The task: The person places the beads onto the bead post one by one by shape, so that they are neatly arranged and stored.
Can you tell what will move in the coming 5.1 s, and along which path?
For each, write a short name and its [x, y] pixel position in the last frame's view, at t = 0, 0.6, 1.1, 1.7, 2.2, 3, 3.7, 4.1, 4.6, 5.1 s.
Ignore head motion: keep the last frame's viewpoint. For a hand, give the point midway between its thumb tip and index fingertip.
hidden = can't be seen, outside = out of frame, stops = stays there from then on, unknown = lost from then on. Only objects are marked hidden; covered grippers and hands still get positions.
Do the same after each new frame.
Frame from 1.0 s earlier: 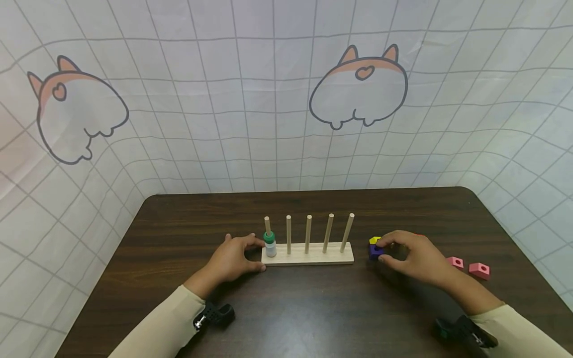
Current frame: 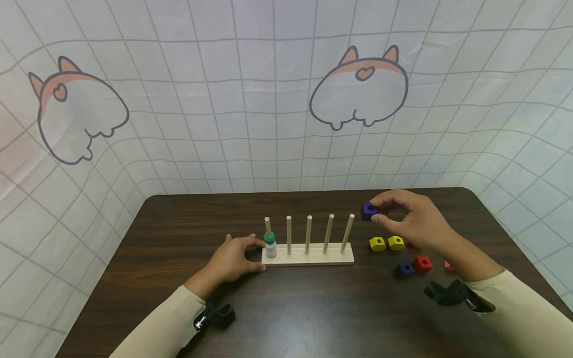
purple wooden bead: [369, 211] [355, 205] [333, 206] [313, 206] [300, 206] [289, 213] [289, 226] [289, 232] [289, 242] [289, 247]
right hand: [369, 213] [356, 205] [335, 206] [315, 207] [302, 207] [290, 213] [290, 224] [292, 226] [292, 236] [293, 241]

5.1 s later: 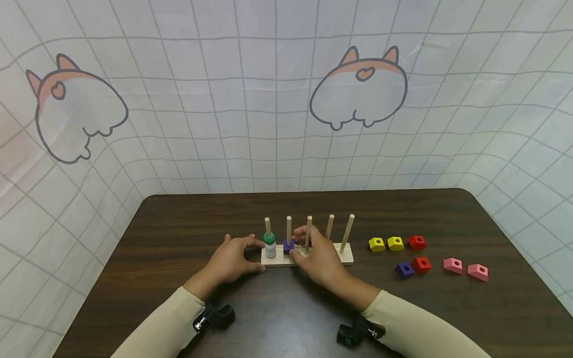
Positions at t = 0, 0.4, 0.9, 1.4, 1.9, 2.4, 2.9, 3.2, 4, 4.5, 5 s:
purple wooden bead: [405, 271] [405, 271] [405, 271] [405, 271] [405, 271] [405, 271] [405, 271] [404, 268] [394, 260] [383, 243] [377, 225]
right hand: [292, 240] [292, 242] [300, 240] [315, 249] [354, 246] [377, 248] [390, 262] [394, 267] [386, 258] [377, 242] [371, 226]

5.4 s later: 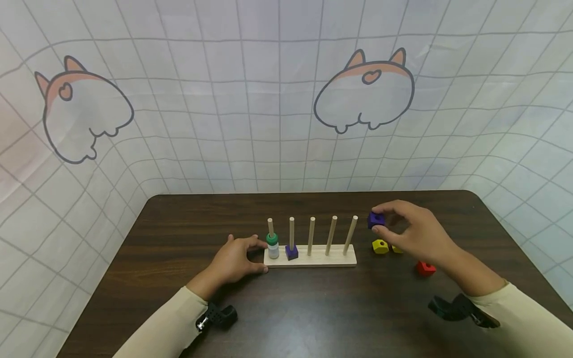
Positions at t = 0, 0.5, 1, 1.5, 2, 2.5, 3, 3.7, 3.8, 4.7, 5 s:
purple wooden bead: [376, 221] [369, 214] [357, 215] [338, 219] [325, 216] [312, 216] [299, 219] [293, 227] [293, 228] [294, 242] [294, 246]
right hand: [371, 222] [364, 216] [352, 216] [333, 219] [321, 217] [307, 216] [296, 218] [290, 225] [290, 225] [297, 228] [296, 233]

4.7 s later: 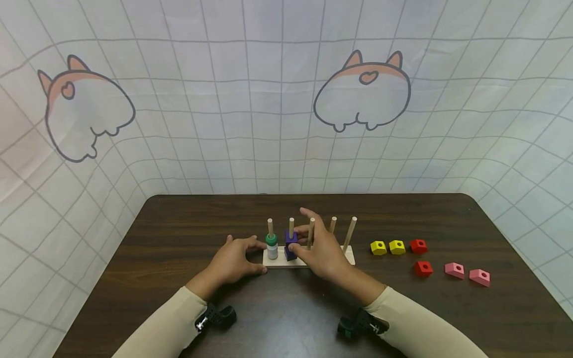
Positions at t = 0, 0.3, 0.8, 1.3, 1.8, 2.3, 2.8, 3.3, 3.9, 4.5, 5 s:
right hand: [295, 225] [293, 230] [293, 234] [299, 238] [311, 248] [340, 254] [370, 251] [397, 250] [412, 259] [414, 266] [406, 263]

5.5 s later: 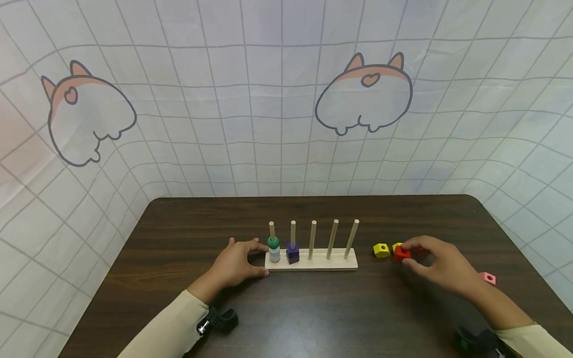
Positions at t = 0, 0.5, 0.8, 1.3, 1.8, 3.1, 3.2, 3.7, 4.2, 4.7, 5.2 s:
red wooden bead: [403, 255] [395, 236] [391, 229] [378, 220] [364, 215] [319, 216] [317, 215] [304, 216] [296, 218] [294, 225] [293, 229]
right hand: [398, 254] [392, 239] [386, 232] [376, 222] [362, 218] [317, 216] [315, 216] [303, 216] [295, 220] stops

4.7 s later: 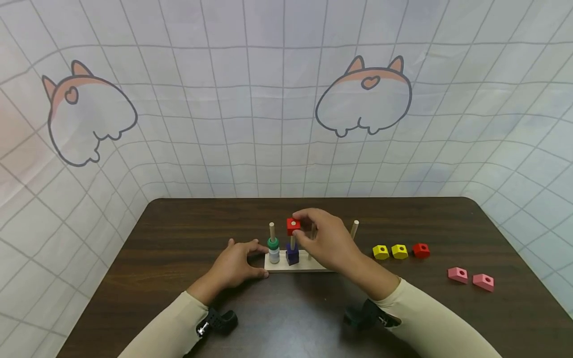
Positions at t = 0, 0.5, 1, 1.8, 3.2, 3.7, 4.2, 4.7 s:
red wooden bead: [294, 226] [293, 230] [292, 239] [292, 245] stops
right hand: [293, 224] [294, 225] [297, 227] [299, 235] [367, 243] [375, 245] [376, 248] [375, 240]

